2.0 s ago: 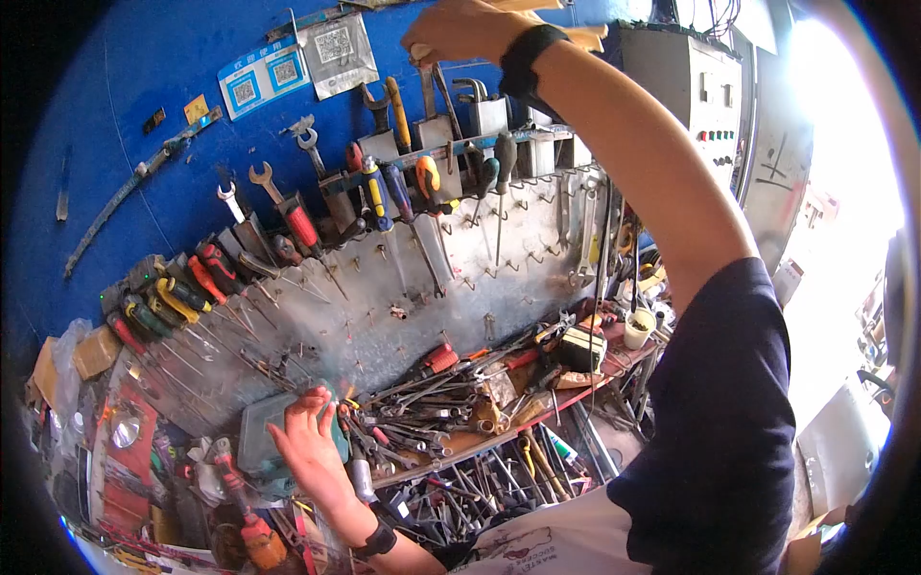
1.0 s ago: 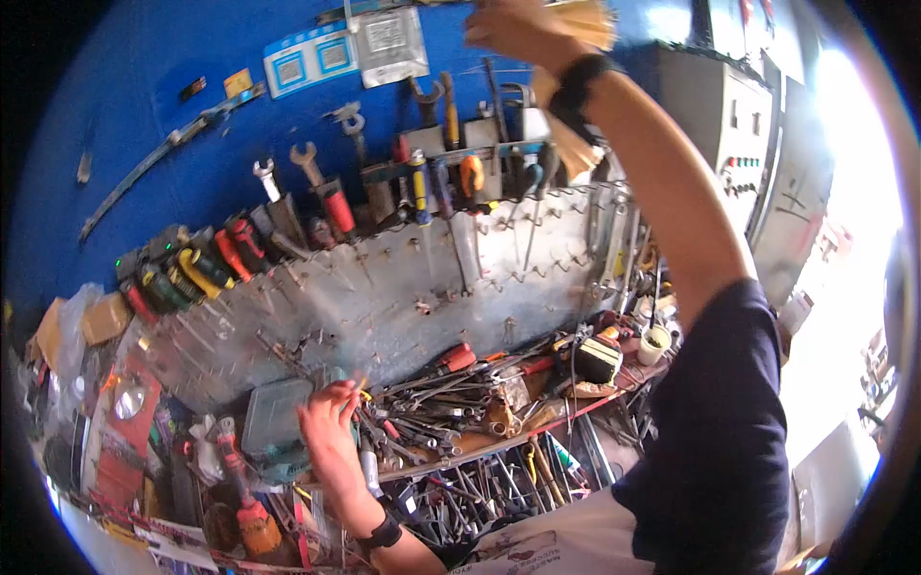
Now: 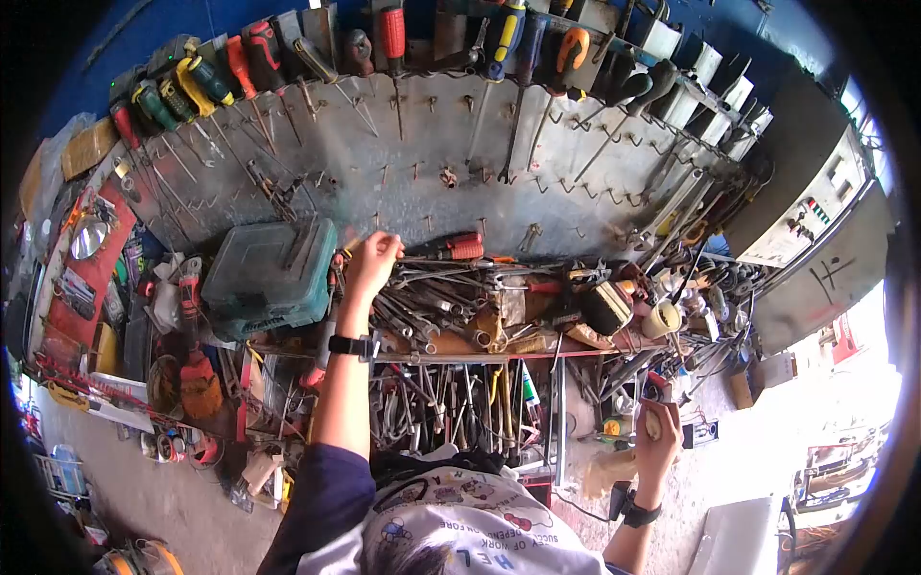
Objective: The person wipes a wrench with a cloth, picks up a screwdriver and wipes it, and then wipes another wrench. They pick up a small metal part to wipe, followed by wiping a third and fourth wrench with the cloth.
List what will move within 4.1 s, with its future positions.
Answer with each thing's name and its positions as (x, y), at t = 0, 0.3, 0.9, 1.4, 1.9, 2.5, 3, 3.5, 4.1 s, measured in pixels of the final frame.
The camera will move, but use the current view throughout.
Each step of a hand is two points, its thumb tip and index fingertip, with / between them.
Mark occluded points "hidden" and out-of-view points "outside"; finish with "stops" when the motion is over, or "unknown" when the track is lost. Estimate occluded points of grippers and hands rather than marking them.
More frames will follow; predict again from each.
beige cloth rag: (616, 463) (610, 466) (611, 488) (609, 456) (611, 322) (598, 336) (620, 311) (585, 346) (579, 428)
dark combination wrench: hidden (439, 267) (459, 272) (456, 267) (470, 312) (492, 303) (525, 273) (540, 366) (545, 322)
left hand: (397, 236)/(397, 245) (415, 280)/(408, 270) (430, 280)/(426, 271) (418, 277)/(413, 267) (441, 328)/(465, 310) (520, 322)/(548, 273) (531, 302)/(537, 293) (535, 372)/(556, 354) (602, 359)/(543, 352)
right hand: (646, 413)/(649, 403) (644, 424)/(647, 417) (640, 445)/(644, 438) (629, 409)/(638, 393) (505, 307)/(524, 307) (572, 264)/(552, 290) (691, 292)/(638, 277) (667, 271)/(623, 309) (544, 406)/(544, 384)

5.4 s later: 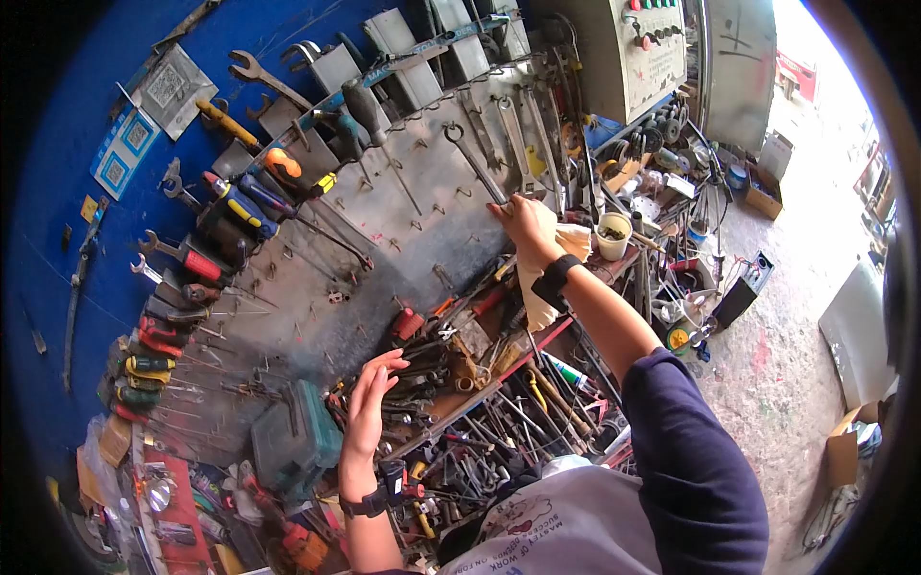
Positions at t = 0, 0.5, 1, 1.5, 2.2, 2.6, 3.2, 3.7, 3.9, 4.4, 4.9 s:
beige cloth rag: (547, 280) (546, 265) (531, 301) (610, 395) (626, 473) (604, 462) (575, 449) (573, 444) (475, 355) (483, 324) (514, 386)
shiny double ring wrench: hidden hidden hidden hidden (396, 362) (388, 376) (381, 400) (397, 377) (430, 393) (400, 423) (421, 415)
left hand: (380, 369)/(401, 358) (379, 381)/(397, 367) (372, 389)/(384, 394) (364, 385)/(358, 384) (370, 375)/(368, 365) (366, 389)/(365, 387) (363, 418)/(366, 421) (380, 396)/(382, 414) (397, 422)/(401, 428) (388, 443)/(384, 446) (393, 446)/(379, 447)
right hand: (489, 209)/(513, 212) (493, 224)/(501, 221) (499, 235)/(508, 226) (632, 316)/(635, 328) (657, 406)/(656, 418) (629, 403)/(630, 413) (587, 389)/(591, 397) (588, 370)/(586, 379) (449, 415)/(458, 385) (418, 376)/(436, 375) (445, 315)/(482, 332)

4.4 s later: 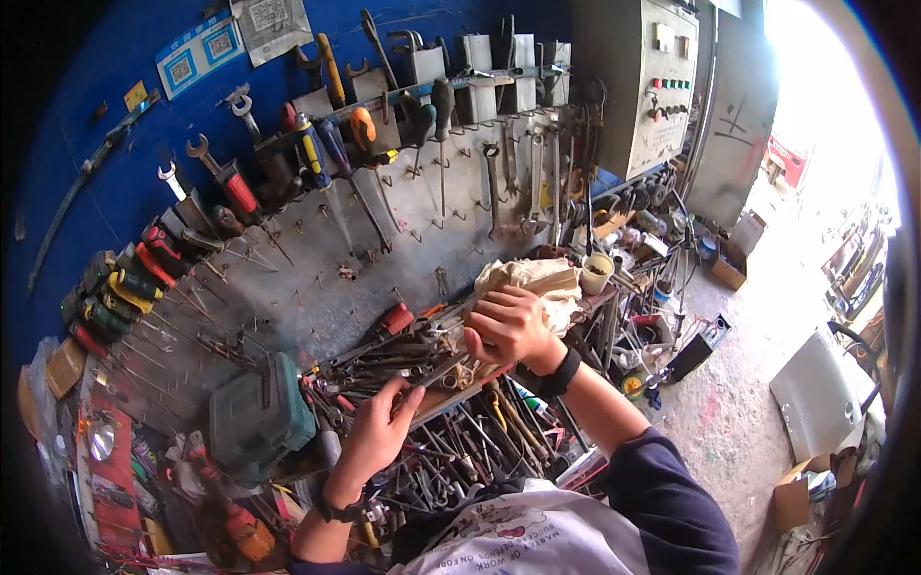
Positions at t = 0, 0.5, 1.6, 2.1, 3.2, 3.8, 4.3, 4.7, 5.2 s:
beige cloth rag: (535, 285) (536, 354) (528, 329) (485, 358) (562, 279) (524, 293) (502, 305) (491, 312) (495, 319)
shiny double ring wrench: (439, 371) (456, 368) (421, 314) (427, 363) (498, 197) (499, 192) (492, 193) (488, 202) (488, 207)
left hand: (422, 392)/(409, 400) (429, 393)/(413, 395) (404, 287)/(416, 317) (365, 324)/(367, 371) (357, 335)/(373, 333) (359, 336)/(376, 341) (364, 336)/(382, 342) (363, 340)/(381, 347) (362, 342)/(380, 349)
right hand: (469, 325)/(484, 326) (491, 282)/(511, 308) (441, 302)/(446, 321) (455, 319)/(475, 344) (505, 223)/(523, 235) (506, 225)/(520, 243) (511, 217)/(516, 242) (505, 218)/(509, 244) (499, 253)/(483, 268)

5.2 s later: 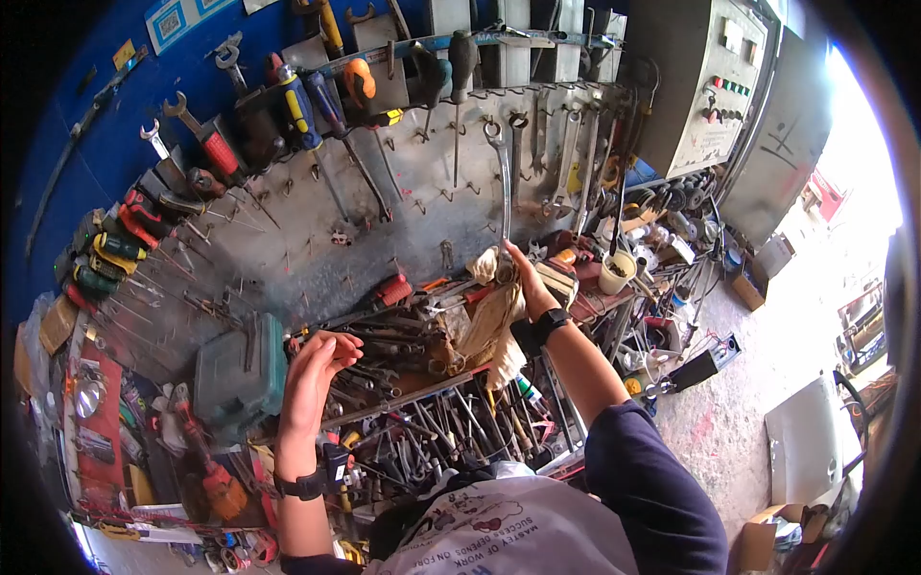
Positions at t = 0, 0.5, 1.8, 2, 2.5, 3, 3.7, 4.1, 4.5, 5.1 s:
beige cloth rag: (494, 316) (504, 316) (549, 403) (542, 403) (544, 409) (533, 409) (399, 303) (515, 322) (462, 347) (432, 389)
steel combination wrench: hidden hidden (332, 368) (324, 358) (337, 368) (322, 382) (365, 360) (395, 383) (393, 377) (345, 353)
left hand: (328, 340)/(348, 349) (326, 346)/(346, 353) (343, 365)/(345, 370) (333, 356)/(339, 363) (291, 344)/(285, 341) (283, 345)/(284, 350) (351, 378)/(354, 379) (363, 421)/(356, 409) (355, 405)/(358, 385) (359, 360)/(382, 378)
right hand: (510, 242)/(489, 256) (501, 241)/(499, 252) (566, 351)/(564, 346) (555, 354)/(553, 348) (560, 363)/(558, 355) (540, 363)/(539, 356) (380, 346)/(378, 316) (448, 302)/(460, 307) (486, 259)/(481, 301) (447, 280)/(442, 323)

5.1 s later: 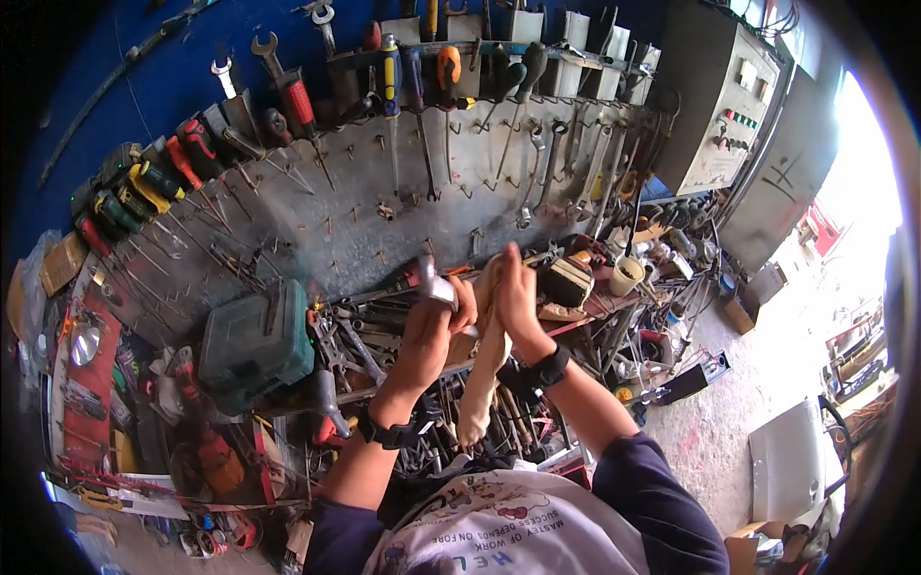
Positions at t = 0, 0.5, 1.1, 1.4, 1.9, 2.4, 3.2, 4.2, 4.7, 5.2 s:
beige cloth rag: (486, 345) (512, 290) (509, 323) (521, 359) (543, 292) (536, 297) (497, 280) (640, 345) (577, 289) (463, 321)
steel combination wrench: (436, 287) (461, 288) (485, 289) (513, 254) (548, 163) (525, 174) (505, 170) (501, 163) stops
red-handled screwdriver: hidden hidden hidden hidden hidden hidden hidden (501, 281) (473, 266) (458, 328)
left hand: (453, 293)/(466, 315) (478, 293)/(480, 278) (475, 275)/(477, 276) (503, 247)/(511, 244) (464, 251)/(475, 255) (469, 262)/(476, 266) (426, 280)/(431, 283) (459, 287)/(454, 295) (450, 229)/(444, 236) (473, 275)/(450, 239)
right hand: (512, 245)/(500, 285) (532, 222)/(523, 244) (522, 262)/(513, 278) (503, 312)/(511, 321) (548, 196)/(546, 229) (522, 217)/(524, 242) (508, 211)/(505, 221) (664, 315)/(662, 314) (592, 262)/(585, 251) (508, 247)/(469, 262)

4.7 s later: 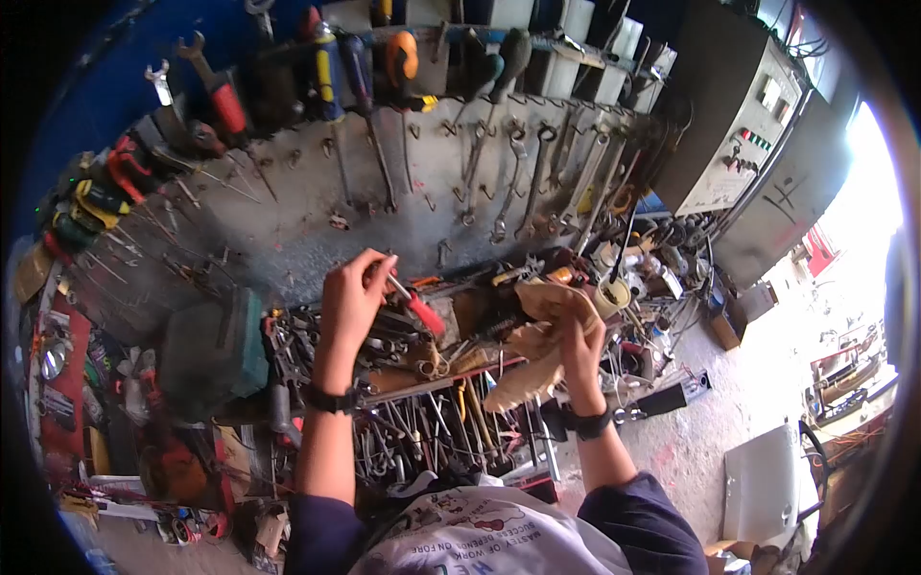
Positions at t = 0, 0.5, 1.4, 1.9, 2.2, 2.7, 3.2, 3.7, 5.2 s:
beige cloth rag: (544, 338) (397, 381) (511, 462) (527, 391) (516, 401) (548, 370) (593, 345) (549, 404) (460, 368)
red-handled screwdriver: (419, 308) (380, 398) (384, 422) (464, 410) (476, 417) (495, 428) (525, 407) (552, 383) (601, 372)
left hand: (394, 261)/(389, 268) (391, 357)/(366, 306) (405, 424)/(383, 403) (476, 446)/(481, 410) (478, 441)/(453, 458) (465, 519)/(435, 509) (466, 431)/(462, 450) (579, 424)/(543, 298) (436, 331)/(437, 322)
right hand: (565, 307)/(558, 292) (452, 301)/(408, 312) (400, 410)/(430, 404) (561, 390)/(496, 368) (465, 384)/(478, 351) (509, 367)/(508, 381) (639, 313)/(591, 316) (592, 337)/(530, 348) (612, 397)/(630, 353)

